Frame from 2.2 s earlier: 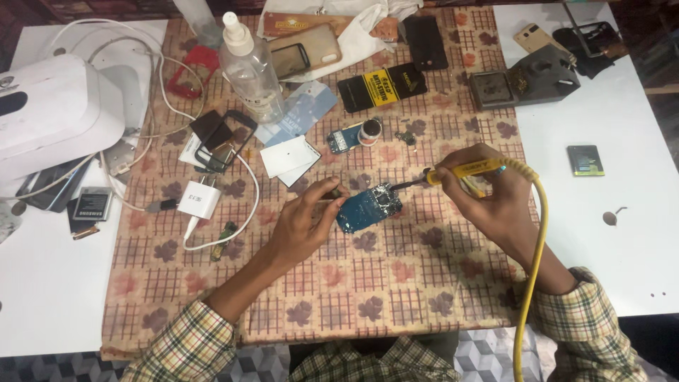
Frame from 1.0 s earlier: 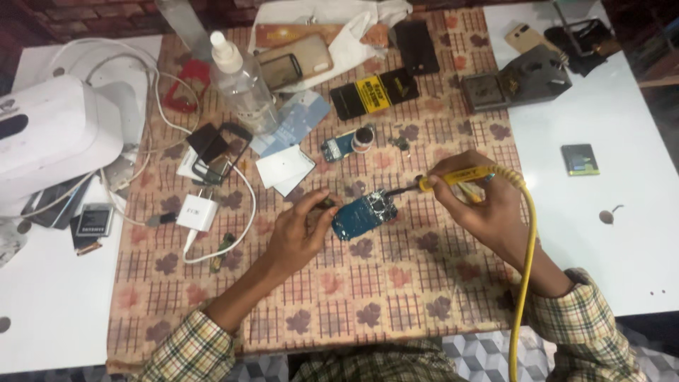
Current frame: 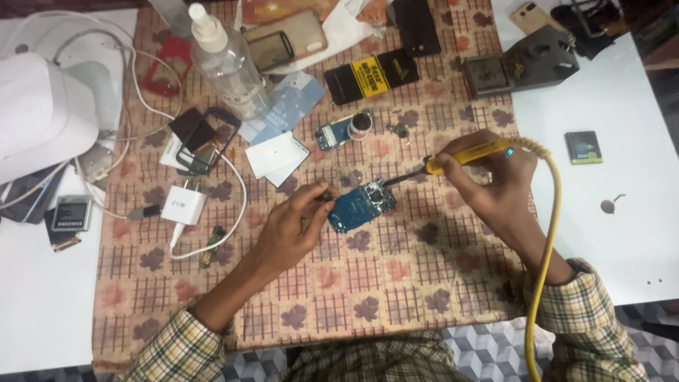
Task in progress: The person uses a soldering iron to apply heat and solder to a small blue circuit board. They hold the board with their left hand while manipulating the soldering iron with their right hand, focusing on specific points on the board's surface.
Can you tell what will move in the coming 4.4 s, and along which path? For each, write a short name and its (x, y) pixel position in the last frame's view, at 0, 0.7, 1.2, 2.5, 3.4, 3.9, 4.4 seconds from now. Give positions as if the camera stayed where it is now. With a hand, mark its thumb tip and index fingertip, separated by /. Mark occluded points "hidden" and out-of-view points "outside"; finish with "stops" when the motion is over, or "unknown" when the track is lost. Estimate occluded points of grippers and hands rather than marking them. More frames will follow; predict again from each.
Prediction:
yellow soldering iron: (458, 158) (457, 157) (456, 155) (461, 177) (466, 180) stops
right hand: (442, 160)/(446, 150) (441, 160)/(446, 148) (441, 158)/(447, 146) (450, 166)/(464, 162) (450, 169)/(467, 163) (452, 173)/(464, 165) (450, 177)/(460, 170)

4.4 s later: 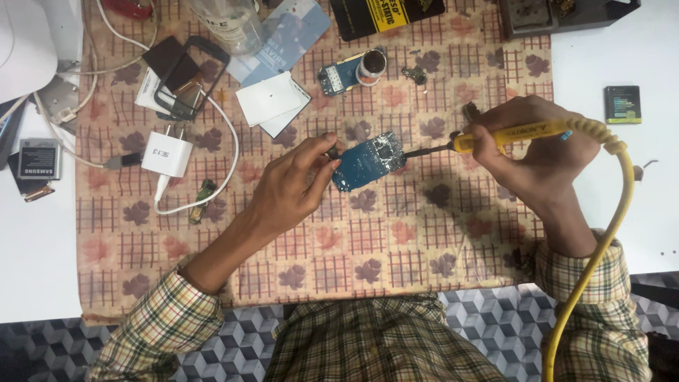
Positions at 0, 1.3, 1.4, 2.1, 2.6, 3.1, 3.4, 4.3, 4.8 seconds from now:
yellow soldering iron: (491, 137) (489, 137) (489, 137) (484, 142) (480, 139) (484, 138) (484, 145) stops
right hand: (473, 128)/(487, 120) (473, 127)/(489, 121) (474, 126)/(489, 120) (462, 141)/(480, 109) (453, 145)/(470, 128) (463, 144)/(473, 123) (459, 156)/(474, 132) (458, 151)/(462, 143) (457, 157)/(460, 146)

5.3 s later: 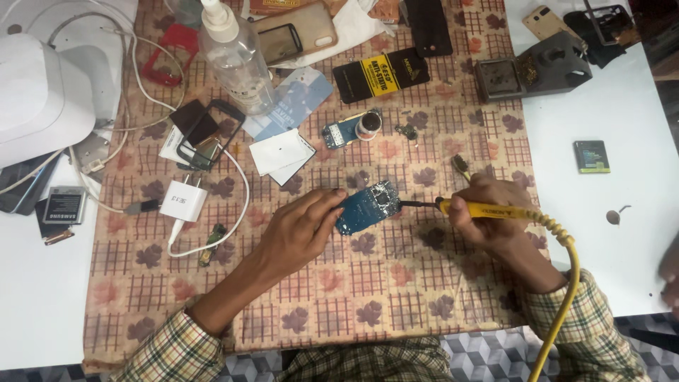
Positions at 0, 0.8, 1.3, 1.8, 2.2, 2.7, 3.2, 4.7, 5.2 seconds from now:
yellow soldering iron: (475, 209) (481, 207) (484, 207) (482, 208) (481, 209) (479, 207) (480, 208) (456, 163) (442, 175)
small round flux jar: (368, 126) (368, 126) (368, 126) (368, 126) (368, 126) (368, 126) (368, 126) (368, 126) (375, 143)
left hand: (338, 214)/(339, 190) (335, 212)/(330, 186) (333, 213)/(327, 182) (333, 212)/(328, 183) (335, 212)/(329, 184) (335, 212)/(332, 187) stops
right hand: (457, 195)/(463, 199) (463, 193)/(481, 195) (468, 190)/(486, 192) (466, 194)/(491, 193) (467, 195)/(488, 193) (466, 193)/(473, 198) (466, 193)/(479, 193) (453, 171)/(461, 156) (433, 182)/(445, 163)

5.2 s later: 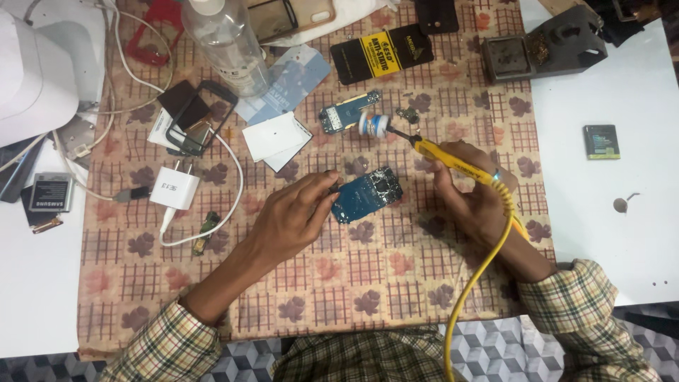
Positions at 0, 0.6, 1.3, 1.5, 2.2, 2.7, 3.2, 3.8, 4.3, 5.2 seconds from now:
yellow soldering iron: (443, 158) (451, 155) (471, 182) (474, 176) (471, 183) stops
small round flux jar: (373, 125) (357, 119) stops
right hand: (433, 166)/(447, 145) (449, 167)/(463, 150) (491, 176)/(491, 169) (490, 170)/(486, 163) (483, 175)/(487, 168) (475, 173)/(478, 169) (473, 177)/(478, 171) stops

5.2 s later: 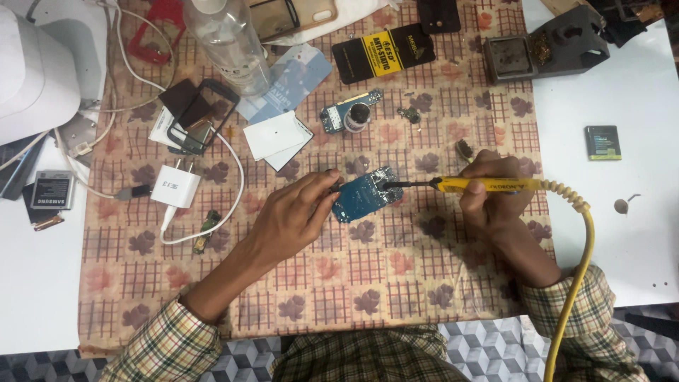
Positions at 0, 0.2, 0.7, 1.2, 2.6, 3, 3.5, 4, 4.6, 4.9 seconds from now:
right hand: (470, 179)/(479, 170) (470, 178)/(478, 168) (470, 177)/(475, 172) (472, 175)/(476, 175) (458, 183)/(474, 180) (459, 179)/(473, 179) (463, 187)/(474, 183) (467, 180)/(474, 179) stops

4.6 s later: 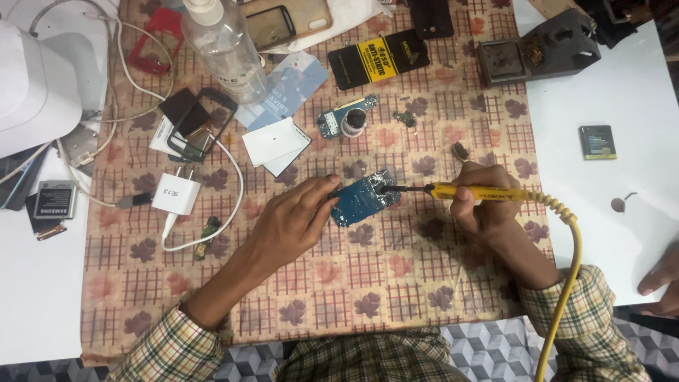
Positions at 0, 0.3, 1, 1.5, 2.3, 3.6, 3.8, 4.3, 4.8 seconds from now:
left hand: (334, 204)/(331, 177) (334, 204)/(330, 177) (335, 205)/(333, 178) (335, 207)/(336, 179) (336, 207)/(338, 180) (337, 209)/(340, 184) stops

